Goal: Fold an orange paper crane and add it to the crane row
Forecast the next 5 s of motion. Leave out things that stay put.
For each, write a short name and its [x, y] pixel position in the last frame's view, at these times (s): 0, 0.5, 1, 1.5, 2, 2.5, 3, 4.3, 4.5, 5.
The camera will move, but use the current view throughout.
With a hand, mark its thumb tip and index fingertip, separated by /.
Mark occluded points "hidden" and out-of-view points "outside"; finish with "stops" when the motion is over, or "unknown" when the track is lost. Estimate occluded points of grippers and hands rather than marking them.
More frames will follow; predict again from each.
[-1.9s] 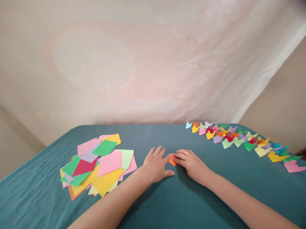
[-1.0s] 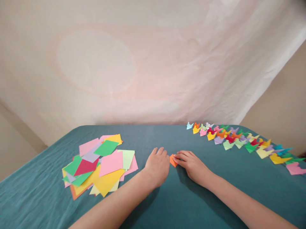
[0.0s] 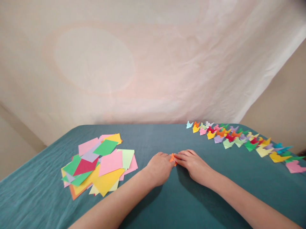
left hand: [171, 168]/[175, 165] [170, 172]/[174, 170] [170, 175]/[175, 169] [170, 178]/[175, 169] [172, 172]/[172, 167] [177, 171]/[174, 167] [177, 165]/[177, 162] [167, 163]/[169, 164] stops
right hand: [183, 164]/[172, 161] [189, 164]/[173, 163] [191, 162]/[176, 164] [187, 159]/[176, 160] [185, 160]/[176, 162] [185, 159]/[176, 158] [183, 160]/[176, 158] [177, 162]/[173, 162] [177, 162]/[173, 162] [174, 160]/[173, 164]

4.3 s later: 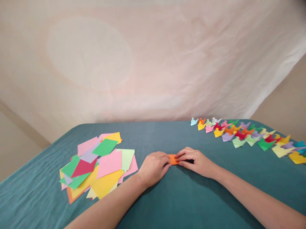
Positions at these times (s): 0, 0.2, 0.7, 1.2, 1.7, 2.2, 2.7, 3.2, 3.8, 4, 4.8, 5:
left hand: [170, 165]/[171, 165] [170, 164]/[172, 164] [169, 165]/[171, 166] [168, 172]/[171, 170] [166, 178]/[176, 168] [175, 184]/[175, 167] stops
right hand: [180, 163]/[176, 164] [180, 163]/[176, 164] [177, 161]/[176, 165] [175, 159]/[178, 162] [175, 157]/[177, 160] [175, 156]/[177, 160] [175, 157]/[177, 160] [174, 157]/[177, 160] [173, 157]/[177, 160] [173, 157]/[177, 160] [186, 169]/[173, 164] [185, 169]/[174, 163]

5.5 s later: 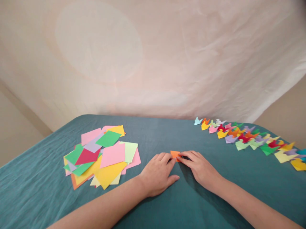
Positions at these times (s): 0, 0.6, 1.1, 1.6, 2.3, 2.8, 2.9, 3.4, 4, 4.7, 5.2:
left hand: [180, 178]/[178, 162] [179, 178]/[178, 162] [180, 176]/[177, 163] [179, 176]/[177, 163] [179, 176]/[177, 163] [178, 174]/[177, 162] [178, 174]/[176, 162] [175, 172]/[174, 166] [171, 166]/[177, 161] [175, 173]/[177, 160] [175, 172]/[176, 161]

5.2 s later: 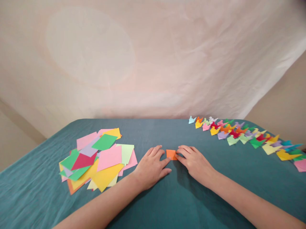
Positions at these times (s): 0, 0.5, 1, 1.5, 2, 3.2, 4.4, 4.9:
left hand: [171, 170]/[172, 160] [171, 171]/[172, 160] [172, 170]/[171, 162] [169, 165]/[171, 155] [169, 165]/[172, 154] [166, 163]/[172, 159] [175, 166]/[174, 162] [175, 163]/[176, 163]
right hand: [182, 159]/[176, 157] [181, 160]/[173, 157] [183, 160]/[174, 155] [183, 160]/[175, 154] [182, 162]/[174, 157] [176, 164]/[172, 161] [180, 162]/[175, 161] [184, 162]/[176, 161]

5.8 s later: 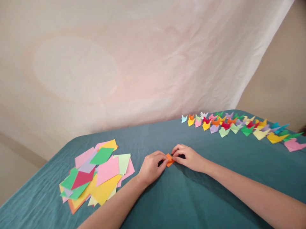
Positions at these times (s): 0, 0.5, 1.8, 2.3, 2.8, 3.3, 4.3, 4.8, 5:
left hand: [167, 160]/[170, 163] [167, 159]/[169, 162] [176, 177]/[173, 159] [176, 177]/[173, 160] [176, 177]/[173, 160] [176, 180]/[174, 161] [170, 162]/[174, 161] stops
right hand: [174, 158]/[173, 162] [174, 160]/[175, 161] [182, 161]/[171, 160] [178, 164]/[171, 162] [178, 166]/[172, 163] [181, 162]/[174, 164] [183, 160]/[173, 163] [183, 163]/[173, 167] [179, 159]/[173, 161]

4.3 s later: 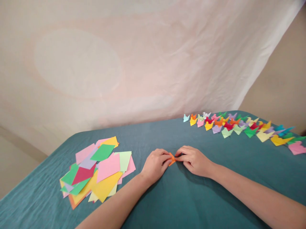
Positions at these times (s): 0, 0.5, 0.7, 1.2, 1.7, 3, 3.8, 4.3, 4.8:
left hand: [171, 160]/[175, 160] [170, 159]/[172, 161] [169, 159]/[171, 161] [169, 159]/[170, 161] [169, 159]/[170, 161] [169, 158]/[171, 161] [168, 159]/[171, 159] [166, 164]/[171, 162] [167, 161]/[167, 157]
right hand: [184, 159]/[175, 162] [184, 162]/[175, 166] [181, 158]/[174, 160] [176, 159]/[176, 160] [176, 160]/[175, 160] [183, 163]/[171, 163] [181, 165]/[171, 165] stops

